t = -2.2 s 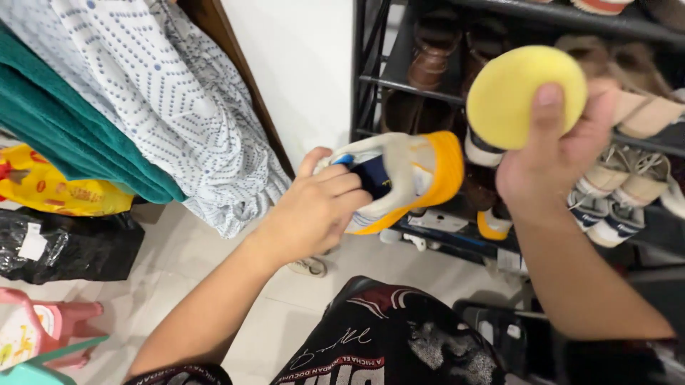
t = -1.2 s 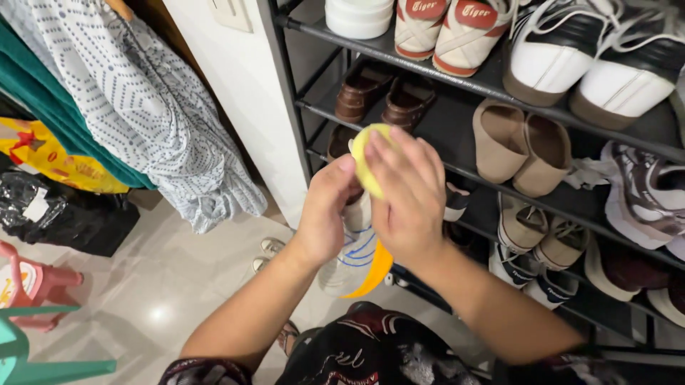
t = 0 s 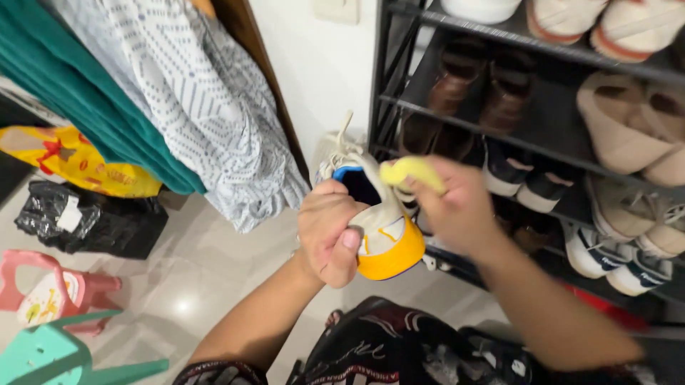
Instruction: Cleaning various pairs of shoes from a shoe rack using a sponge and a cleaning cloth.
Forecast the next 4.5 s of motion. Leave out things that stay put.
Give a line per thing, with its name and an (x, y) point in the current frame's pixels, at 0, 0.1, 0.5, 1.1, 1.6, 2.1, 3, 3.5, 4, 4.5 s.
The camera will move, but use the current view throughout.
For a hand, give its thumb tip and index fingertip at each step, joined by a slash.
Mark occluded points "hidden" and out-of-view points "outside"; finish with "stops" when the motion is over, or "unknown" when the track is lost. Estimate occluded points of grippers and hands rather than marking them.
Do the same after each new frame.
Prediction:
cream running shoe with orange sole: (375, 214) (366, 218) (341, 184) (403, 203) (399, 160) (395, 194) (379, 157) (380, 195) (377, 184) (416, 206)
round yellow sponge: (412, 173) (425, 160) (461, 165) (446, 221) (426, 287) (441, 85) (371, 213) (402, 188) (419, 224) (542, 242)
left hand: (359, 233)/(370, 214) (351, 248)/(365, 225) (370, 292)/(379, 258) (390, 250)/(392, 226) (361, 205)/(392, 175) (368, 222)/(384, 177) (332, 186)/(354, 161) (333, 191)/(375, 184) (336, 185)/(377, 182) (382, 200)/(403, 192)
right hand: (411, 183)/(394, 170) (427, 164)/(418, 156) (477, 164)/(468, 156) (475, 219)/(454, 205) (436, 291)/(427, 272) (464, 113)/(448, 87) (409, 221)/(365, 195) (443, 182)/(404, 164) (443, 246)/(422, 227) (562, 241)/(575, 230)

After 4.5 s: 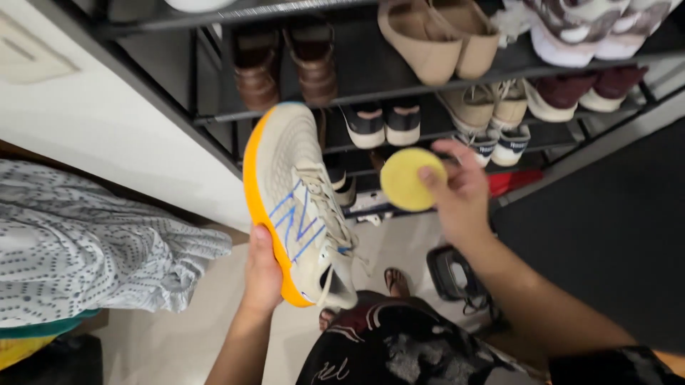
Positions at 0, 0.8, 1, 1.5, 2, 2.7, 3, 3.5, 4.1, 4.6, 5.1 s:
cream running shoe with orange sole: (296, 209) (243, 269) (251, 262) (378, 217) (409, 202) (437, 187) (402, 158) (389, 156) (455, 139) (361, 104) (271, 138)
round yellow sponge: (412, 179) outside outside stops
white cleaning cloth: (512, 21) (512, 21) (512, 21) (512, 21) (512, 21) (512, 21) (484, 29) (524, 31) (497, 13) (421, 206) (280, 126)
left hand: (255, 227)/(281, 201) (188, 291)/(241, 250) (194, 270)/(253, 241) (308, 274)/(308, 270) (348, 280)/(367, 248) (440, 273)/(455, 236) (415, 213)/(409, 192) (398, 207)/(380, 178) (449, 182)/(449, 158) (354, 153)/(361, 134) (263, 183)/(276, 164)
right hand: (423, 170)/(431, 153) (181, 4)/outside (230, 193)/(211, 125) (413, 179)/(419, 158) (450, 155)/(459, 148) (463, 131)/(477, 131) (472, 44)/(474, 12) (547, 19)/(542, 9) (507, 40)/outside (440, 222)/(415, 210) (325, 148)/(270, 114)

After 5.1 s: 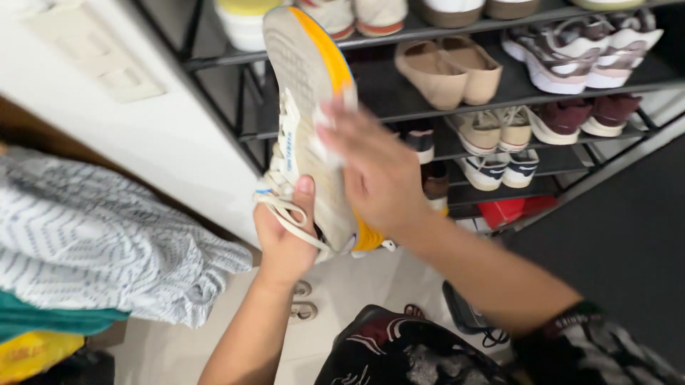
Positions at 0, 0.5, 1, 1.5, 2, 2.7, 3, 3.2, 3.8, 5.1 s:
cream running shoe with orange sole: (316, 144) (333, 180) (329, 169) (302, 155) (277, 158) (256, 147) (304, 169) (303, 199) (314, 214) (295, 180)
white cleaning cloth: (326, 134) (349, 56) (366, 69) (367, 214) (344, 184) (342, 228) (362, 204) (353, 173) (346, 186) (361, 230)
left hand: (308, 178)/(318, 166) (335, 246)/(341, 241) (335, 239)/(339, 234) (298, 205)/(313, 196) (285, 209)/(294, 193) (236, 181)/(245, 170) (279, 180)/(297, 182) (327, 225)/(332, 200) (317, 201)/(338, 184) (232, 173)/(258, 149)
right hand: (358, 153)/(322, 124) (354, 61)/(345, 46) (368, 80)/(382, 16) (369, 225)/(367, 221) (354, 200)/(349, 184) (339, 254)/(334, 254) (367, 216)/(358, 205) (359, 179)/(355, 168) (354, 191)/(345, 138) (366, 232)/(349, 219)

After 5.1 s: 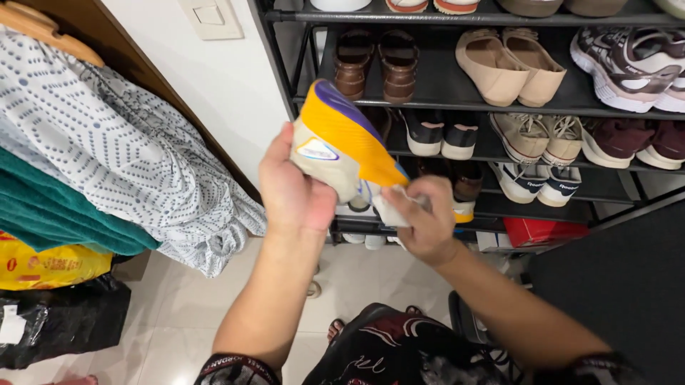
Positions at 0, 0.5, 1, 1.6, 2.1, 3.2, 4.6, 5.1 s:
cream running shoe with orange sole: (342, 144) (347, 147) (352, 162) (366, 139) (363, 171) (348, 203) (348, 187) (365, 162)
white cleaning cloth: (394, 206) (386, 185) (377, 173) (449, 192) (484, 112) (448, 101) (392, 200) (322, 209)
left hand: (286, 126)/(315, 108) (299, 133)/(328, 119) (318, 149)/(346, 137) (275, 135)/(308, 103) (359, 240)/(357, 194) (388, 228)/(395, 207) (398, 228)/(407, 203) (380, 235)/(380, 194)
right hand: (399, 209)/(388, 190) (387, 185)/(394, 184) (385, 169)/(387, 166) (451, 175)/(435, 162) (492, 98)/(470, 98) (463, 121)/(451, 97) (400, 218)/(395, 194) (355, 234)/(316, 226)

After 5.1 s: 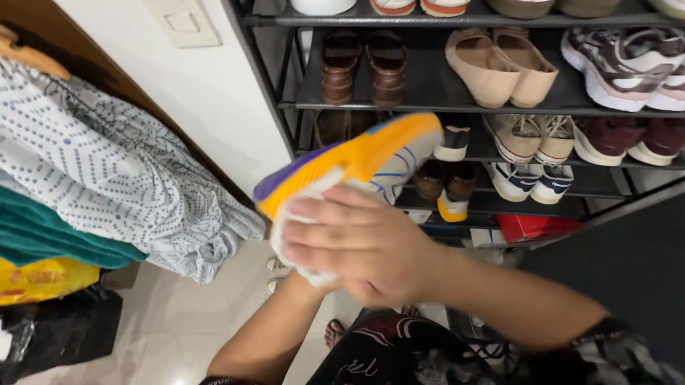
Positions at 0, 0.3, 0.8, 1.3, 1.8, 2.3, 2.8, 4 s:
cream running shoe with orange sole: (353, 171) (311, 180) (318, 146) (256, 154) (288, 156) (331, 147) (342, 127) (246, 139)
white cleaning cloth: (305, 230) (311, 230) (287, 161) (338, 100) (379, 92) (399, 151) (391, 109) hidden
left hand: (370, 247)/(370, 204) (339, 222)/(344, 196) (261, 201)/(303, 169) (181, 206)/(246, 151) (236, 189)/(283, 152) (257, 159)/(313, 138) (275, 174)/(326, 150) (194, 184)/(225, 158)
right hand: (341, 254)/(299, 248) (348, 256)/(313, 257) (301, 209)/(274, 197) (341, 150)/(334, 115) (381, 134)/(370, 117) (404, 179)/(400, 166) (378, 109)/(397, 81) (316, 153)/(288, 148)

